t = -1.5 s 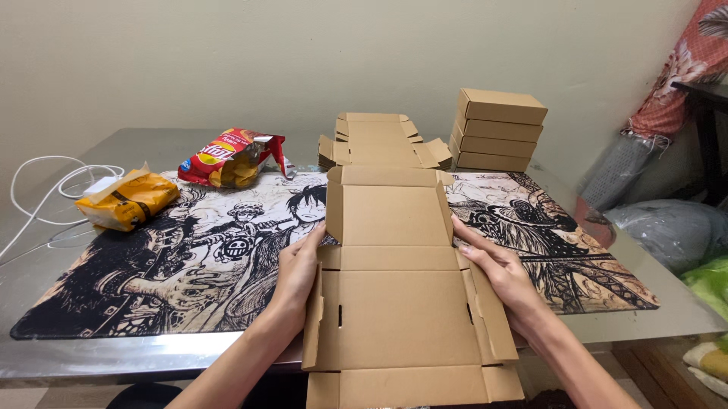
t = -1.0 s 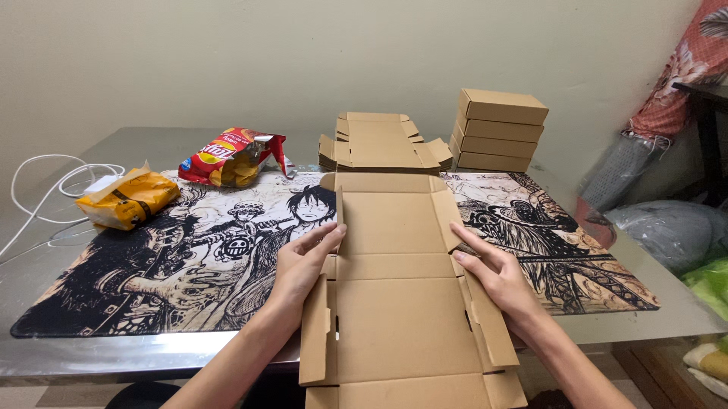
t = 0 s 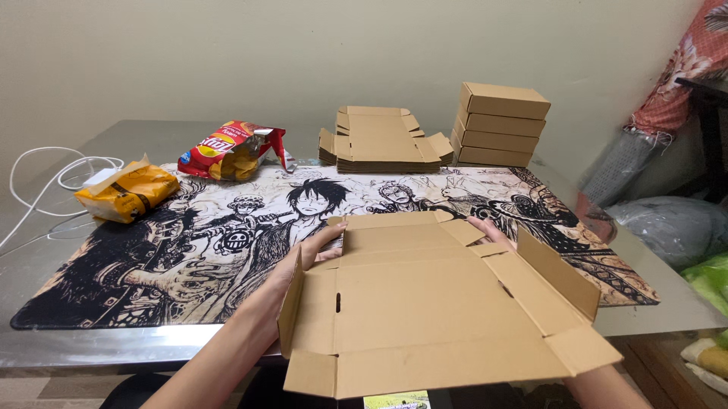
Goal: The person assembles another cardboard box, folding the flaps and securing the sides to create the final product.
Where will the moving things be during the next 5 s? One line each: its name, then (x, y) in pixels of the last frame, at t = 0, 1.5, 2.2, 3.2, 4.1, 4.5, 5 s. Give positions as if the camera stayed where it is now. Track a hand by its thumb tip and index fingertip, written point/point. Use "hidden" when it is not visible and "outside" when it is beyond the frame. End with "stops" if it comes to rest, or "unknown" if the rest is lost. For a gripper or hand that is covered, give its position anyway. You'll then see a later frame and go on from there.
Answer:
brown cardboard mailer box: (421, 298) (423, 317) (418, 322) (422, 325) (437, 331) (430, 330) (420, 331)
left hand: (330, 230)/(342, 234) (356, 229)/(362, 226) (352, 232)/(343, 219) (354, 241)/(361, 224) (355, 240)/(349, 241) (354, 247)/(341, 229) (345, 224)/(340, 234)
right hand: (480, 233)/(464, 216) (484, 228)/(470, 211) (476, 240)/(466, 213) (481, 251)/(463, 225) (471, 244)/(457, 219) (469, 246)/(456, 223) (465, 250)/(454, 222)

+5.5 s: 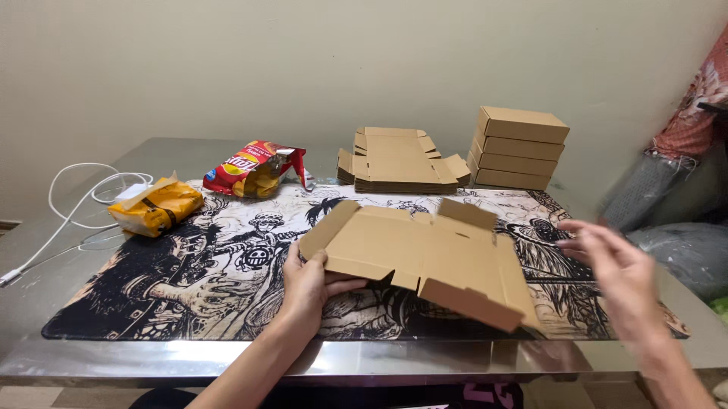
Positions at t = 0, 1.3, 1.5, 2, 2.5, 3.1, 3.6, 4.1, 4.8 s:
brown cardboard mailer box: (419, 257) (448, 289) (449, 290) (449, 292) (452, 290) (471, 295) (469, 294) stops
left hand: (322, 255)/(319, 236) (343, 264)/(351, 240) (344, 267)/(349, 246) (361, 273)/(349, 245) (390, 280)/(370, 218) (418, 323)/(427, 264) (412, 326)/(423, 292) (417, 323)/(420, 283) (419, 320)/(416, 263)
right hand: (579, 240)/(563, 226) (460, 294)/(441, 269) (460, 294)/(441, 269) (460, 294)/(441, 269) (460, 294)/(442, 270) (461, 293)/(444, 269) (460, 294)/(444, 269) (460, 292)/(442, 267) (457, 299)/(439, 270)

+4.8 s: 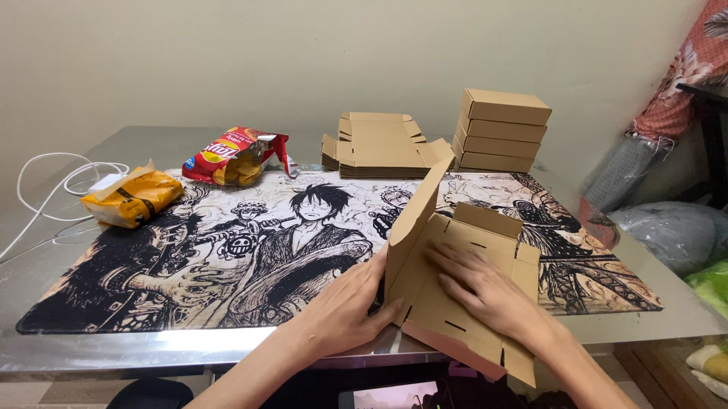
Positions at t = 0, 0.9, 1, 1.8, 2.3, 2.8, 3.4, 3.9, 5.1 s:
brown cardboard mailer box: (447, 273) (449, 275) (449, 274) (409, 254) (393, 241) (435, 254) (426, 253) (400, 236) (408, 213)
left hand: (403, 301)/(400, 245) (404, 309)/(402, 241) (401, 304)/(402, 244) (348, 251)/(360, 242) (339, 244)/(337, 239) (386, 285)/(395, 248) (386, 271)/(381, 233) (359, 242)/(356, 246) (372, 245)/(379, 233)
right hand: (442, 281)/(424, 253) (434, 291)/(414, 261) (434, 291)/(415, 262) (427, 289)/(415, 259) (436, 273)/(433, 244) (439, 268)/(446, 250) (442, 263)/(441, 247) (466, 245)/(462, 229) (480, 233)/(484, 204)

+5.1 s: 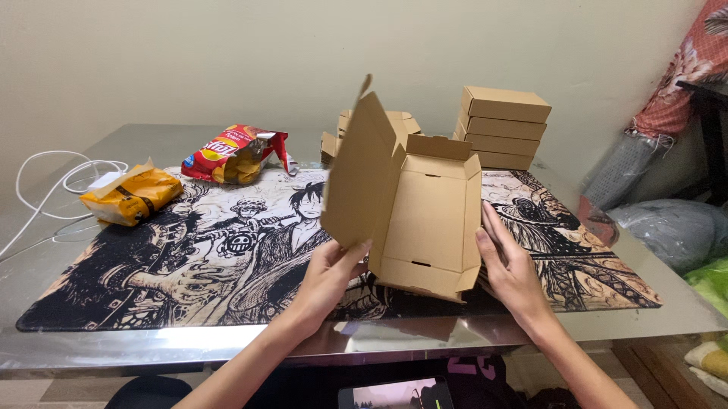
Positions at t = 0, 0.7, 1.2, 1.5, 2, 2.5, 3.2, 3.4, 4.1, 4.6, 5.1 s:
brown cardboard mailer box: (407, 210) (427, 231) (435, 237) (423, 238) (419, 226) (416, 227) (418, 227) (418, 228) (413, 230) (415, 227) (419, 227)
left hand: (371, 242)/(378, 230) (392, 270)/(389, 226) (407, 292)/(401, 238) (388, 260)/(386, 230) (393, 268)/(374, 216) (383, 256)/(370, 209) (382, 256)/(374, 211) (384, 256)/(376, 211) (379, 257)/(376, 214) (382, 254)/(376, 212) (383, 259)/(375, 220)
right hand: (479, 229)/(482, 201) (478, 237)/(463, 212) (471, 257)/(469, 228) (458, 257)/(461, 227) (484, 229)/(458, 229) (467, 241)/(460, 218) (466, 248)/(459, 227) (465, 249)/(459, 228) (460, 252)/(456, 231) (461, 247)/(456, 225) (461, 236)/(464, 208)

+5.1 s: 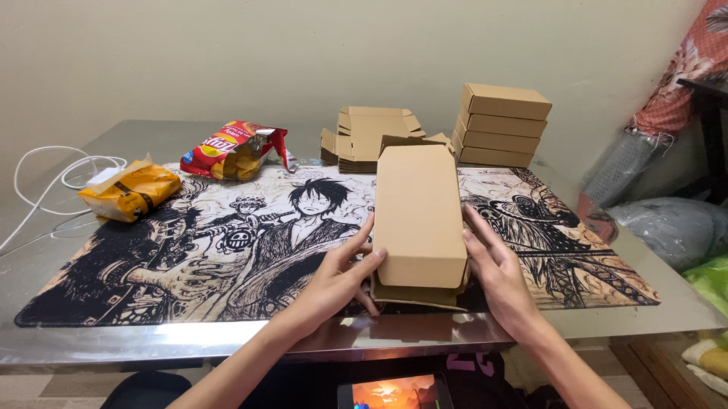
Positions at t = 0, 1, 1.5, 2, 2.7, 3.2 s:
brown cardboard mailer box: (419, 224) (424, 236) (420, 240) (413, 230) (390, 225) (391, 210)
left hand: (382, 255)/(374, 216) (408, 288)/(387, 228) (400, 270)/(384, 230) (369, 238)/(373, 223) (345, 231)/(359, 237) (354, 231)/(367, 245)
right hand: (461, 232)/(464, 204) (483, 225)/(469, 195) (455, 263)/(466, 200) (440, 268)/(456, 205) (448, 257)/(447, 220) (460, 232)/(473, 205)

